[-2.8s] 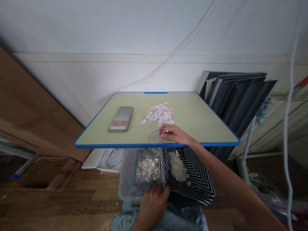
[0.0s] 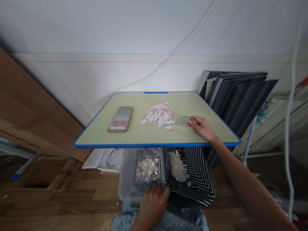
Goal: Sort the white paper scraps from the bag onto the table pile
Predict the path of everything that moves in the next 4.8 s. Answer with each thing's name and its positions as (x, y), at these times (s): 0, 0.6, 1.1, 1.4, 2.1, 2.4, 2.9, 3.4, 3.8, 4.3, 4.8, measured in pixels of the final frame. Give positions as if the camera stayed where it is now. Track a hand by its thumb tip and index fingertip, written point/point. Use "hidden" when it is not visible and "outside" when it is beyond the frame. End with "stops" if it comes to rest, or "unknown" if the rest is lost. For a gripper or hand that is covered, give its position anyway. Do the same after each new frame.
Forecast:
clear plastic protractor: (184, 121) (184, 120) (184, 121) (185, 121) (188, 119) (190, 120) (190, 119) (190, 125) (189, 124) (191, 125) (189, 127)
right hand: (187, 122)/(189, 126) (188, 120)/(189, 125) (188, 121)/(190, 125) (189, 120)/(191, 124) (192, 120)/(192, 124) (193, 119)/(195, 124) (194, 119)/(194, 123) (193, 123)/(195, 127) (192, 122)/(194, 126) (193, 124)/(196, 128) (192, 126)/(198, 131)

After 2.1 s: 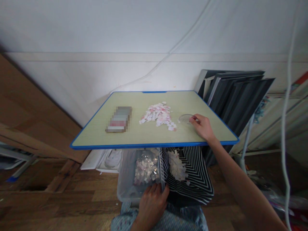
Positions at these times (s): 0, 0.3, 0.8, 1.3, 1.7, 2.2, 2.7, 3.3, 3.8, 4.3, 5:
clear plastic protractor: (186, 119) (188, 119) (189, 118) (188, 124) (188, 123) (189, 124) (187, 127) (190, 133) (192, 124) (189, 125) (184, 126)
right hand: (190, 119)/(191, 123) (192, 119)/(193, 123) (192, 118)/(193, 122) (191, 122)/(194, 126) (191, 121)/(193, 126) (192, 123)/(195, 127) (190, 125)/(196, 130) (191, 130)/(200, 133) (195, 123)/(199, 129) unknown

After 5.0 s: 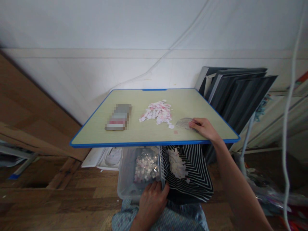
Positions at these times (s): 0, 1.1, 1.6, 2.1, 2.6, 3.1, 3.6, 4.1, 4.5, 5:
clear plastic protractor: (185, 124) (172, 131) (173, 125) (167, 132) (185, 124) (169, 129) (156, 128) (159, 134) (153, 127) (151, 132)
right hand: (189, 123)/(195, 129) (176, 130)/(184, 134) (176, 126)/(183, 131) (170, 132)/(177, 134) (188, 125)/(194, 131) (172, 129)/(179, 134) (161, 129)/(166, 133) (161, 133)/(168, 135) (157, 127)/(161, 132) (154, 132)/(160, 136)

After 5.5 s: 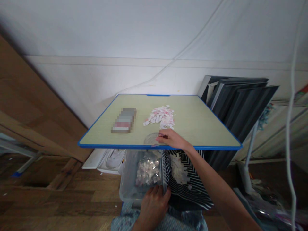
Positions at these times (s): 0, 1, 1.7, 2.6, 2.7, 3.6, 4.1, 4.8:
clear plastic protractor: (153, 139) (189, 121) (179, 123) (182, 130) (184, 131) (187, 135) (188, 135) (176, 122)
right hand: (156, 139)/(164, 141) (191, 120)/(190, 123) (181, 121)/(183, 125) (182, 126)/(186, 129) (183, 127)/(188, 130) (186, 131)/(189, 132) (187, 133)/(189, 134) (178, 121)/(179, 124)

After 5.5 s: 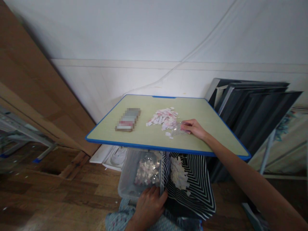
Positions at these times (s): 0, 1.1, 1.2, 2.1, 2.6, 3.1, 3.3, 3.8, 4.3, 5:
clear plastic protractor: (179, 128) (180, 129) (179, 126) (181, 128) (186, 130) (182, 129) (182, 129) (185, 131) (187, 136) (185, 136)
right hand: (181, 127)/(184, 130) (181, 126)/(186, 130) (181, 126)/(187, 130) (183, 127)/(190, 131) (186, 129)/(192, 132) (184, 127)/(191, 132) (184, 128)/(192, 132) (185, 129)/(192, 133) (187, 134)/(193, 137) (185, 134)/(188, 137)

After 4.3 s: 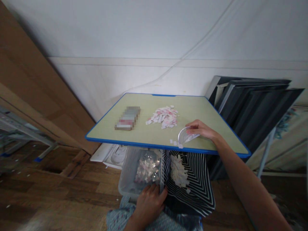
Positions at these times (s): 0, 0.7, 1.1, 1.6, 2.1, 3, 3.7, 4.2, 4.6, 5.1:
clear plastic protractor: (186, 135) (184, 134) (186, 138) (181, 135) (184, 133) (174, 126) (149, 139) (154, 133) (181, 120) (179, 123)
right hand: (186, 133)/(193, 135) (185, 132)/(188, 135) (186, 135)/(192, 137) (182, 133)/(185, 136) (185, 131)/(189, 134) (177, 127)/(186, 132) (152, 138)/(160, 141) (159, 133)/(166, 137) (183, 120)/(187, 125) (181, 123)/(189, 128)

